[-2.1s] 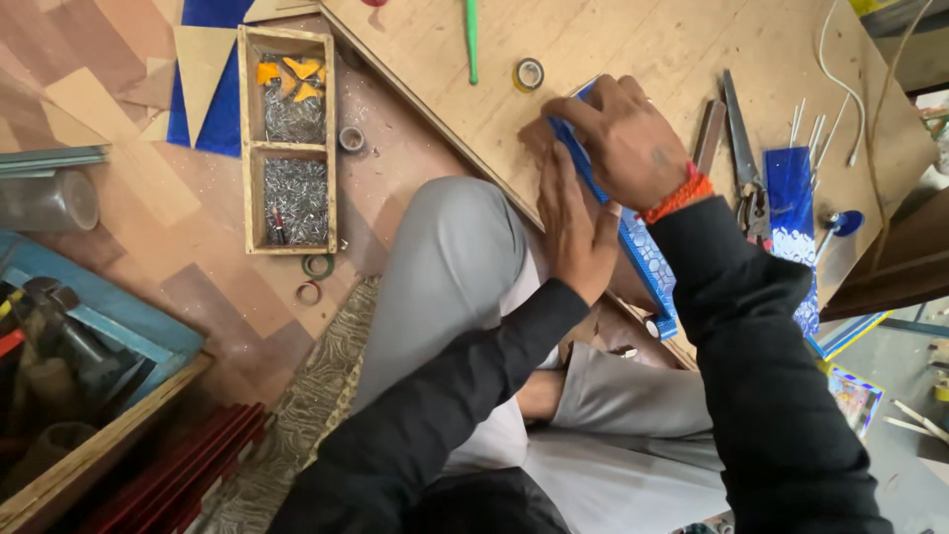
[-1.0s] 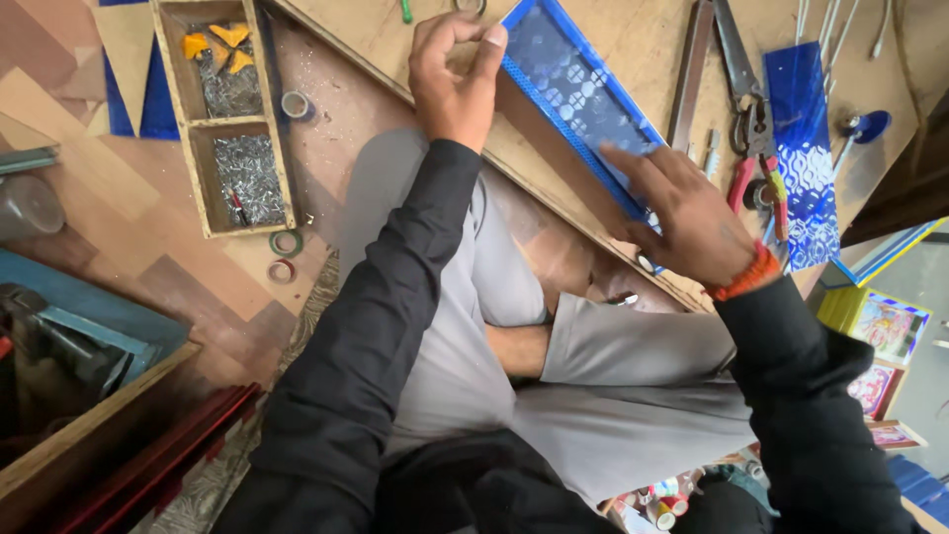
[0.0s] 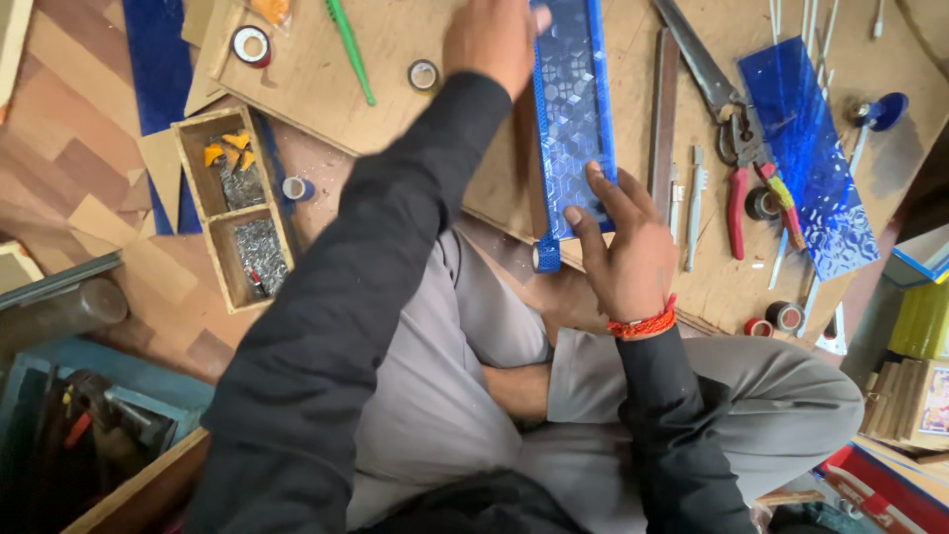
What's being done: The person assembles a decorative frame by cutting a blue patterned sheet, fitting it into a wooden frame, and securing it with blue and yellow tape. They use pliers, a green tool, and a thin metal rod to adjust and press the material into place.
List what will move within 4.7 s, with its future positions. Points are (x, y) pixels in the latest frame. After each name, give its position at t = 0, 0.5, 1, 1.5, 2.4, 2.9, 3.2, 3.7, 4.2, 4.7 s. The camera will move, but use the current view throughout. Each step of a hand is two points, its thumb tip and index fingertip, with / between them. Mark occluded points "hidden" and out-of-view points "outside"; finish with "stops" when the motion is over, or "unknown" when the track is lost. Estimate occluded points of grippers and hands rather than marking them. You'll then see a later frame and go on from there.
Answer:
wooden box frame with blue patterned panel: (571, 107) (577, 101) (573, 110) (562, 145) (562, 155) (563, 159) (562, 167) (562, 159) stops
roll of shiny blue tape: (546, 257) (546, 257) (546, 257) (546, 257) (532, 270) (624, 275) (630, 253) (627, 242) (622, 235) (622, 232)
right hand: (570, 212)/(590, 170) (578, 211)/(598, 168) (588, 206)/(606, 160) (594, 244)/(628, 195) (516, 269)/(531, 268) (589, 280)/(626, 274) (598, 250)/(629, 253) (607, 240)/(625, 238) (610, 237)/(621, 216) (591, 232)/(592, 196)

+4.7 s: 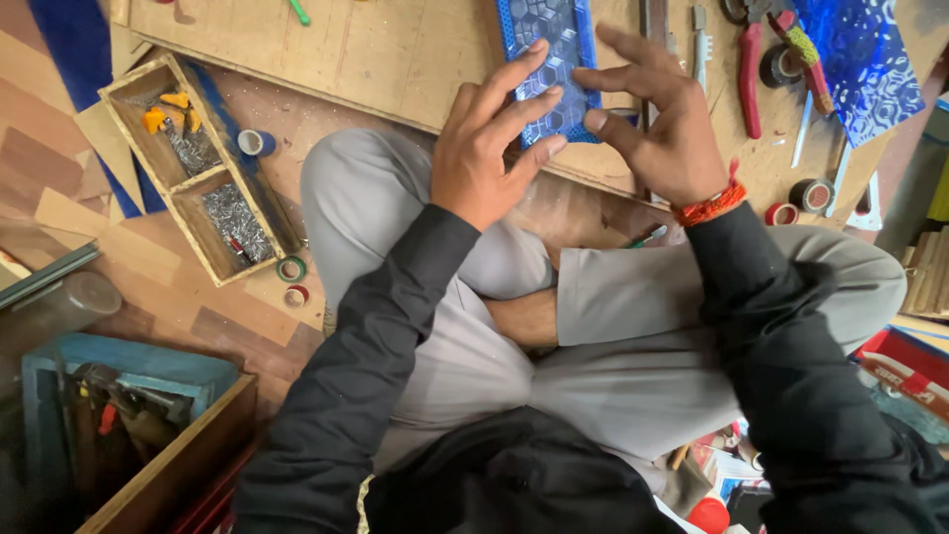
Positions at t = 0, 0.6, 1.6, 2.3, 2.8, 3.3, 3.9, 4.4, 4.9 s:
wooden box frame with blue patterned panel: (543, 33) (543, 45) outside (472, 22) (471, 15) (481, 19) (516, 30) (498, 48) (503, 58)
roll of shiny blue tape: (623, 119) (623, 119) (623, 119) (623, 119) (623, 119) hidden hidden (542, 154) (677, 79)
left hand: (557, 143)/(557, 91) (538, 156)/(561, 92) (516, 148)/(542, 95) (328, 2)/outside (334, 17)/outside (482, 35)/outside (490, 27)/outside (484, 58)/(575, 4) (475, 70)/(569, 10)
right hand: (584, 120)/(580, 75) (591, 136)/(580, 78) outside (500, 76)/(498, 84) (614, 77)/(616, 18) (601, 78)/(604, 24) (372, 166)/(351, 108) (520, 185)/(547, 159) (636, 79)/(677, 88)

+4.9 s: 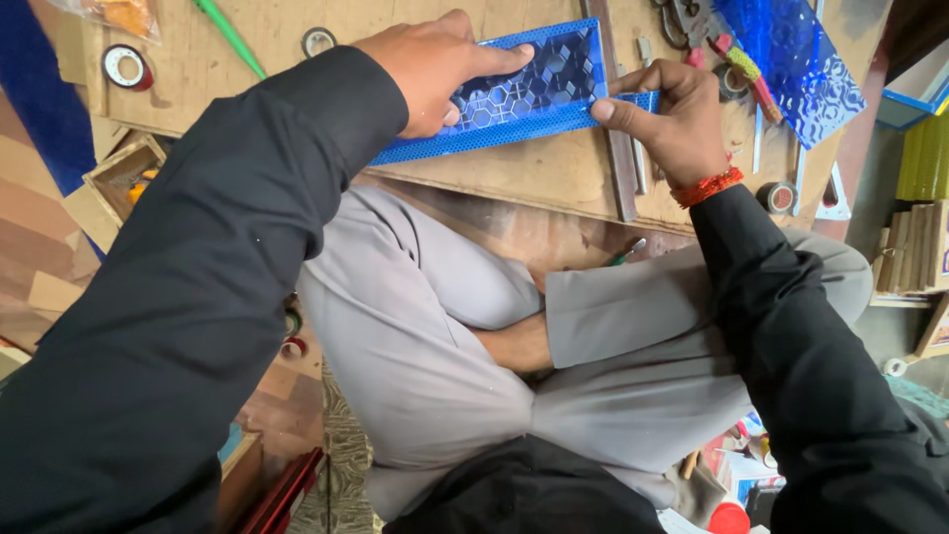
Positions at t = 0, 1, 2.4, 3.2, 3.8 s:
wooden box frame with blue patterned panel: (472, 104) (464, 88) (470, 49) (454, 53) (449, 51)
roll of shiny blue tape: (639, 104) (645, 96) (640, 99) (628, 100) (522, 179)
left hand: (447, 118)/(529, 55) (344, 170)/(324, 135) (531, 69)/outside (566, 109)/(571, 3) (542, 127)/(564, 6)
right hand: (600, 109)/(640, 113) (617, 96)/(641, 101) (615, 95)/(632, 108) (604, 95)/(631, 66) (588, 118)/outside

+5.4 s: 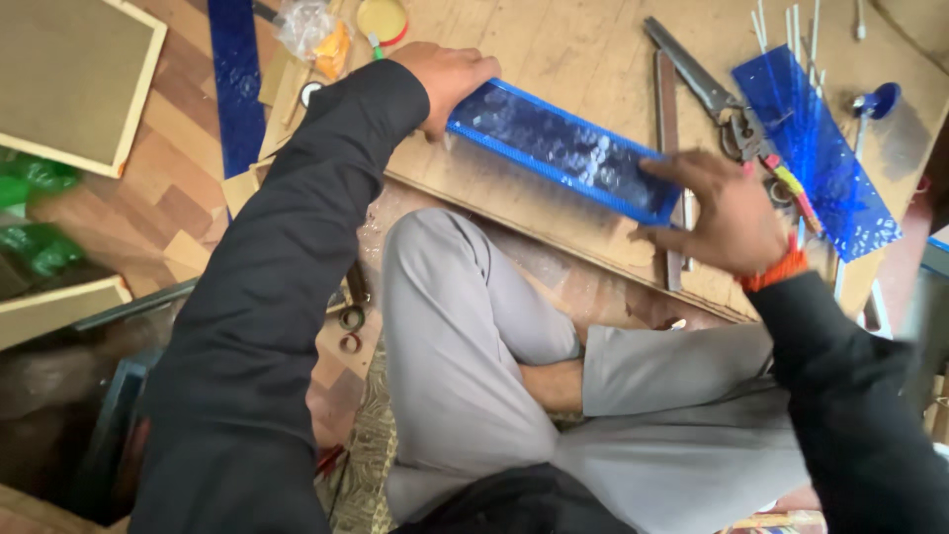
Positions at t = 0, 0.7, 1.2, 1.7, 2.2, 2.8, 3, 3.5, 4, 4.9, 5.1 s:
wooden box frame with blue patterned panel: (560, 148) (583, 80) (586, 97) (590, 107) (594, 112) (598, 117) (600, 115) (597, 109) (591, 116) stops
roll of shiny blue tape: (585, 225) (585, 225) (585, 225) (585, 225) (642, 233) (665, 197) (663, 196) hidden hidden hidden hidden
right hand: (643, 237)/(650, 165) (574, 208)/(616, 147) (561, 231)/(617, 148) (586, 256)/(620, 230) (618, 251)/(643, 240) (629, 209)/(671, 207) (630, 205)/(666, 206) (579, 203)/(629, 159) (627, 187)/(624, 168) (636, 206)/(598, 150) (634, 209)/(600, 148)

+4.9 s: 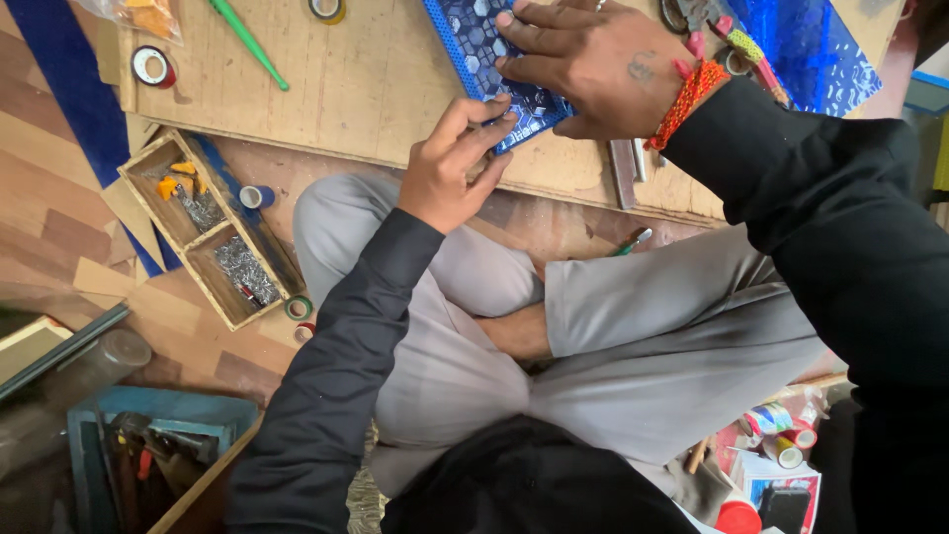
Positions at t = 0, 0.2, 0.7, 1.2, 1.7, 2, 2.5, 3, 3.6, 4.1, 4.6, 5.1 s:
wooden box frame with blue patterned panel: (482, 37) (476, 33) outside outside (471, 3) (471, 3) (471, 3) (471, 3) (471, 3) (438, 44) (474, 22) outside
roll of shiny blue tape: hidden hidden (581, 108) (581, 108) (581, 108) (565, 114) (573, 76) (575, 89) (566, 104) (548, 129) (553, 165) (435, 147)
blue patterned plastic sheet: (801, 33) (801, 33) (801, 33) outside (793, 17) (785, 41) stops
left hand: (507, 154)/(513, 116) (492, 160)/(514, 114) (477, 168)/(490, 130) (482, 145)/(489, 123) (510, 133)/(525, 101) (598, 116)/(575, 86) (589, 104)/(588, 62) (583, 104)/(566, 58) (592, 55)/(570, 36) (488, 62)/outside (490, 73)/outside (411, 38)/outside
right hand: (567, 122)/(506, 63) (564, 127)/(508, 60) (476, 148)/(487, 88) (741, 66)/(762, 32) (741, 153)/(735, 138) (735, 143)/(740, 138) (613, 144)/(616, 133) (565, 123)/(597, 125) (578, 109)/(596, 70) (537, 133)/(538, 127) (527, 166)/(536, 167) (412, 162)/(434, 141)

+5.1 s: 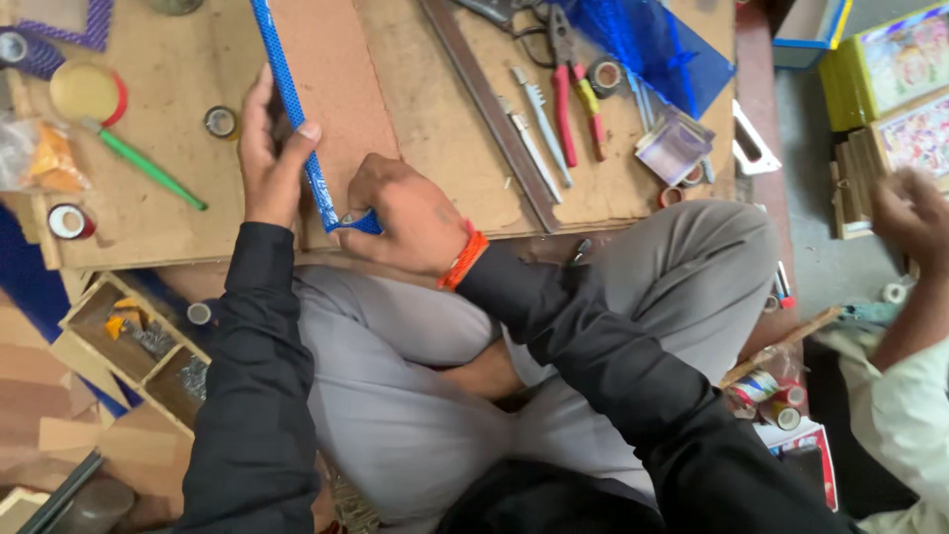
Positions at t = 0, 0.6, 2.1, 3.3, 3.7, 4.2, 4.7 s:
wooden box frame with blue patterned panel: (329, 82) (328, 118) (349, 135) (342, 147) (352, 137) (355, 130) (326, 153)
roll of shiny blue tape: (360, 221) (453, 237) (465, 194) hidden hidden (435, 210) (435, 210)
left hand: (316, 126)/(275, 63) (331, 119)/(293, 71) (378, 198)/(331, 181) (351, 224)/(343, 149) (338, 234)/(344, 172) (370, 245)/(340, 172) (429, 308)/(384, 267)
right hand: (344, 240)/(360, 215) (422, 243)/(444, 230) (445, 196)/(456, 206) (417, 213)/(378, 167) (351, 224)/(365, 165) (662, 152)/(714, 104) (511, 220)/(515, 162)

